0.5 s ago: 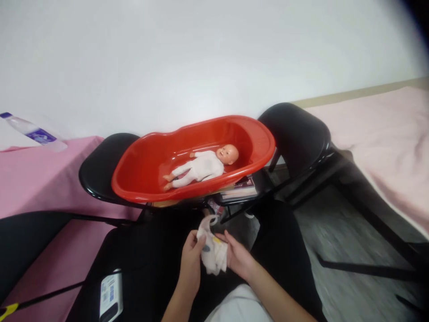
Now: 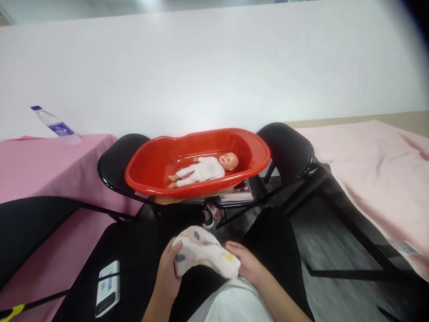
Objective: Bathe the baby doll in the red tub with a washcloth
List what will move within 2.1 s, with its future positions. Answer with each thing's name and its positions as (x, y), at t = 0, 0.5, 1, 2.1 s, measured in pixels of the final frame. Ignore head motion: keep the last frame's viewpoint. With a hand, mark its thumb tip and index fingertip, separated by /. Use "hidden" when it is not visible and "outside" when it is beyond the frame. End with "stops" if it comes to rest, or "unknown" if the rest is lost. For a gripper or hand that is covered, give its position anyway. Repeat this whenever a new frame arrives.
white washcloth with animal print: (204, 249) (207, 251) (209, 192) (218, 196)
left hand: (185, 242)/(185, 239) (189, 243)/(188, 231) (187, 175)/(179, 164) (188, 185)/(190, 174)
right hand: (225, 248)/(226, 251) (223, 244)/(217, 239) (232, 179)/(229, 175) (230, 142)/(229, 146)

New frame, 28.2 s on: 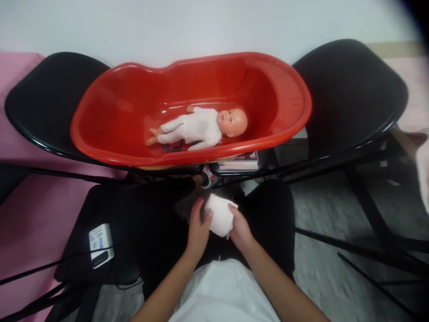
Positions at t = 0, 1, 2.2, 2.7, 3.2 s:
white washcloth with animal print: (221, 215) (221, 221) (213, 215) (216, 210) (209, 218)
left hand: (212, 211)/(207, 200) (212, 202)/(214, 208) (210, 214)/(206, 207) (207, 213)/(204, 204) (205, 208)/(208, 206)
right hand: (228, 204)/(222, 203) (231, 202)/(222, 205) (214, 216)/(212, 209) (228, 203)/(223, 201) (219, 212)/(219, 211)

